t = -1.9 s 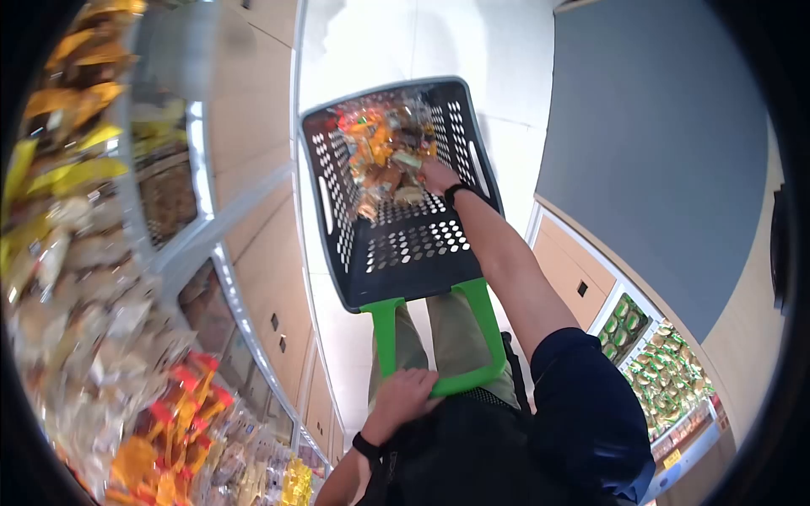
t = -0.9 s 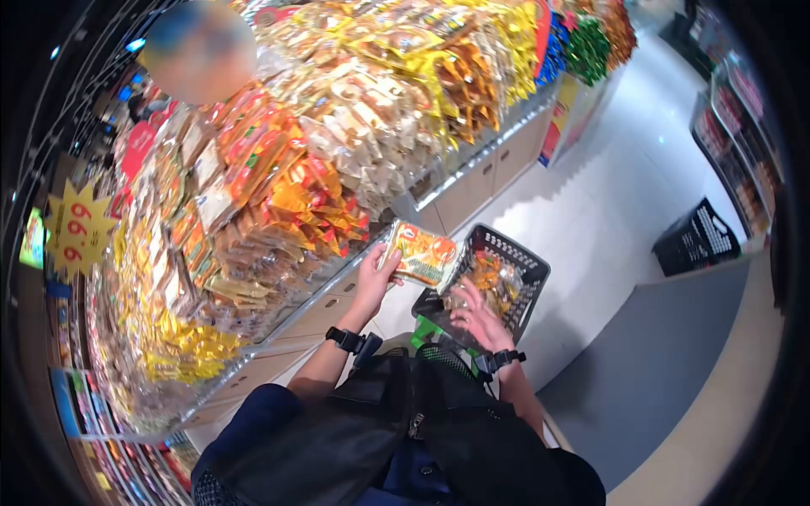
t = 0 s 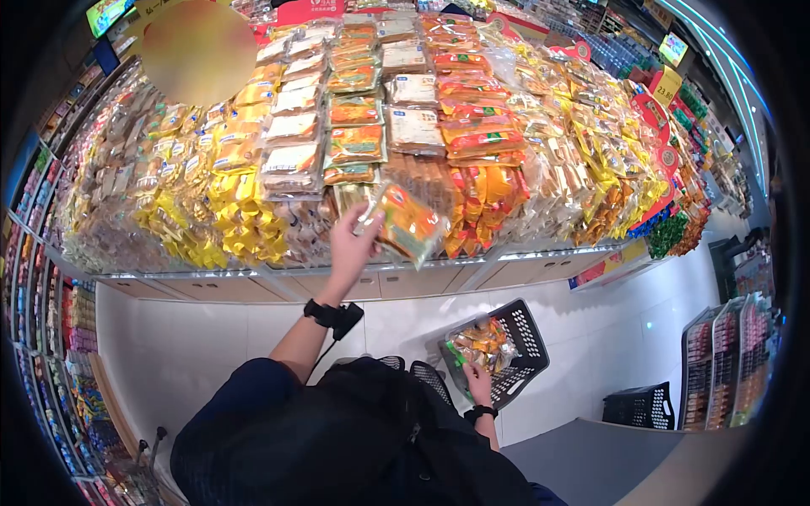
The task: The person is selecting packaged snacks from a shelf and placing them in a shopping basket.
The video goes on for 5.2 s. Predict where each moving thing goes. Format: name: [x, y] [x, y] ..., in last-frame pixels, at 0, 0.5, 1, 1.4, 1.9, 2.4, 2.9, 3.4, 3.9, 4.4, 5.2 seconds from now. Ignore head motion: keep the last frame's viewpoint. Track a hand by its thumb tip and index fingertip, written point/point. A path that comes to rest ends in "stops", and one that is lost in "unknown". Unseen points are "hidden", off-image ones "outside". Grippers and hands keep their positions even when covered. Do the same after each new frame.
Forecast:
black shopping basket with green handle: [494, 354] [478, 348] [493, 347] [503, 345] [489, 344] [475, 348] [437, 365] [372, 397] [319, 412] [235, 407] [205, 392]
square orange and green toast packet: [405, 223] [349, 141] [355, 102] [354, 99] [353, 99] [353, 99] [353, 99] [353, 99] [353, 99] hidden hidden
left hand: [381, 212]/[376, 204] [308, 137]/[311, 126] [354, 107]/[341, 79] [381, 116]/[373, 106] [429, 161]/[427, 149] [421, 329]/[420, 326] [367, 375]/[370, 370] [333, 399]/[352, 390] [268, 422]/[287, 416] [191, 396]/[201, 393] [179, 386]/[186, 389]
right hand: [463, 363]/[464, 362] [457, 354]/[458, 363] [463, 351]/[463, 362] [469, 349]/[473, 358] [457, 353]/[463, 361] [454, 373]/[464, 376] [410, 385]/[422, 389] [344, 406]/[360, 403] [308, 433]/[321, 435] [243, 431]/[253, 436] [193, 404]/[200, 408]

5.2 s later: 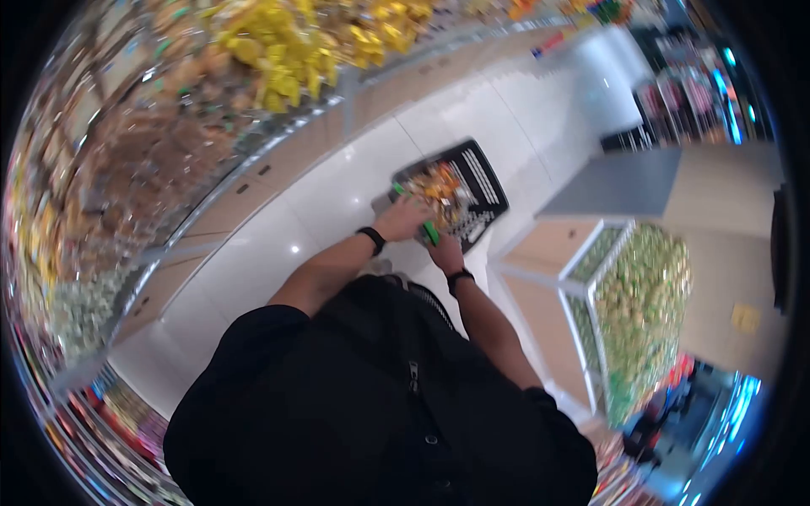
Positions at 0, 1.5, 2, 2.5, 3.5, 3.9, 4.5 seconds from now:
black shopping basket with green handle: [447, 196] [515, 144] [516, 107] [515, 94] [483, 108] stops
left hand: [413, 222]/[431, 211] [489, 178]/[482, 174] [500, 138]/[495, 138] [498, 136]/[500, 129] [490, 123]/[493, 124] stops
right hand: [428, 237]/[434, 235] [506, 189]/[503, 187] [510, 149]/[511, 151] [518, 114]/[517, 121] [469, 125]/[475, 125] [464, 130]/[467, 128] [466, 132]/[467, 127]

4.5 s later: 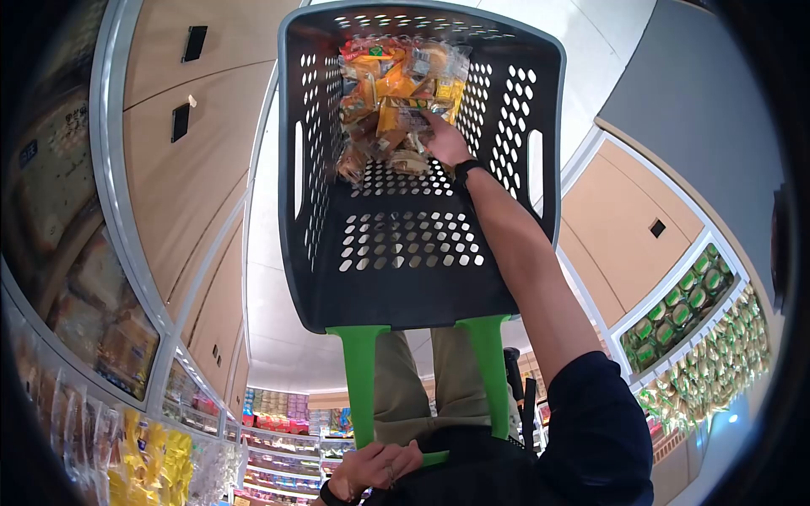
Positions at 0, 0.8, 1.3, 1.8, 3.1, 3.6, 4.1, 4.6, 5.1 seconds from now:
black shopping basket with green handle: [418, 171] [446, 201] [598, 416] outside outside outside hidden hidden hidden
long yellow packet of dark bread: hidden [439, 178] [598, 348] outside hidden hidden hidden hidden hidden
left hand: [399, 442]/[410, 448] [413, 462]/[420, 463] [444, 489]/[436, 499] outside unknown
right hand: [424, 136]/[425, 109] [411, 169]/[427, 140] [693, 308]/[602, 274] unknown

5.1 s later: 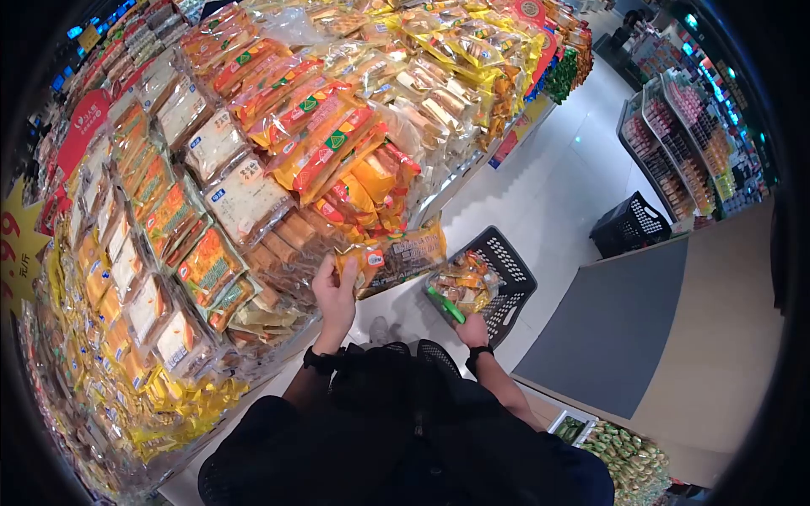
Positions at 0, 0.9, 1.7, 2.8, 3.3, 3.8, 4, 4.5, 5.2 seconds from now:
black shopping basket with green handle: [481, 287] [536, 271] [552, 268] [573, 233] [580, 210] [598, 186] [602, 183] stops
long yellow packet of dark bread: [395, 257] [363, 189] [385, 191] [488, 117] [491, 77] [487, 31] [473, 22] [485, 33] [486, 35]
left hand: [350, 254]/[349, 265] [359, 215]/[357, 204] [402, 211]/[396, 201] [518, 103]/[515, 99] [505, 49]/[508, 54] [523, 8]/[522, 16] outside/[500, 4] [537, 38]/[521, 21] [541, 41]/[533, 23]
right hand: [456, 317]/[461, 313] [503, 286]/[510, 285] [512, 281]/[516, 282] [546, 246]/[548, 247] [568, 230]/[570, 230] [590, 210]/[591, 211] [595, 207]/[596, 208] stops

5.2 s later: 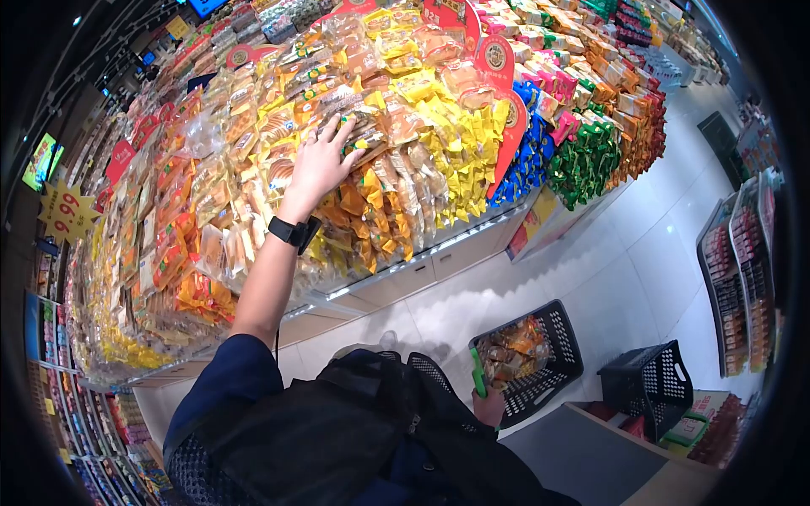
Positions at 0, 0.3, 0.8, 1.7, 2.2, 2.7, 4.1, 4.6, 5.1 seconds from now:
black shopping basket with green handle: [525, 359] [526, 363] [497, 377] [346, 408] [337, 439] [314, 451] [230, 459] [222, 467] [202, 453]
left hand: [359, 147]/[350, 115] [369, 169]/[357, 137] [369, 342]/[378, 325] [289, 396]/[297, 389] [296, 448]/[312, 441] [280, 463]/[286, 453] [212, 455]/[215, 453] [206, 467]/[211, 464] [190, 452]/[196, 454]
right hand: [476, 387]/[483, 389] [477, 389]/[485, 392] [458, 389]/[467, 390] [339, 416]/[352, 417] [307, 444]/[313, 442] [288, 451]/[298, 448] [218, 464]/[227, 466] [212, 476]/[218, 477] [196, 465]/[201, 465]

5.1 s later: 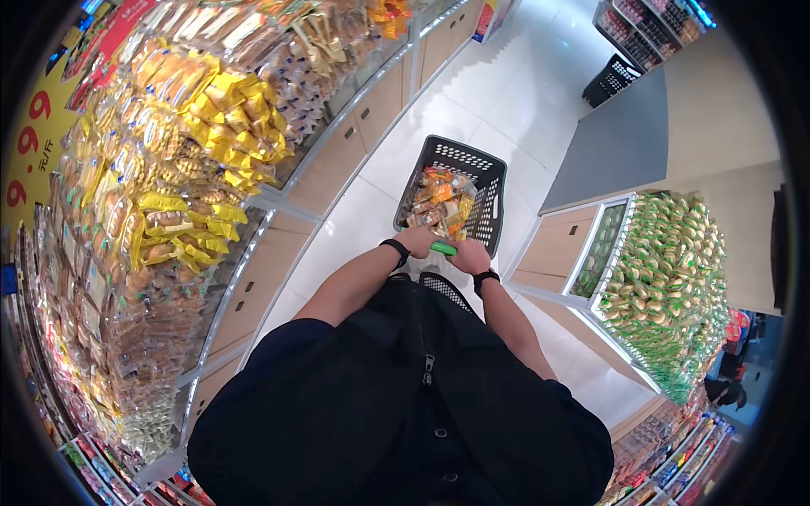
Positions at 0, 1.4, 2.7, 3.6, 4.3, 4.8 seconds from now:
black shopping basket with green handle: [452, 196] [429, 202] [424, 199] [421, 201] [450, 181] [450, 181]
orange and red snack packet: [440, 192] [440, 192] [422, 182] [420, 182] [454, 121] [496, 115]
left hand: [423, 247]/[430, 243] [405, 229]/[394, 234] [395, 218]/[389, 215] [396, 213]/[390, 212] [433, 135]/[402, 117] [475, 109]/[455, 79]
right hand: [448, 253]/[453, 248] [428, 210]/[429, 216] [421, 187]/[423, 191] [421, 183]/[422, 188] [466, 123]/[473, 130] [522, 123]/[502, 107]

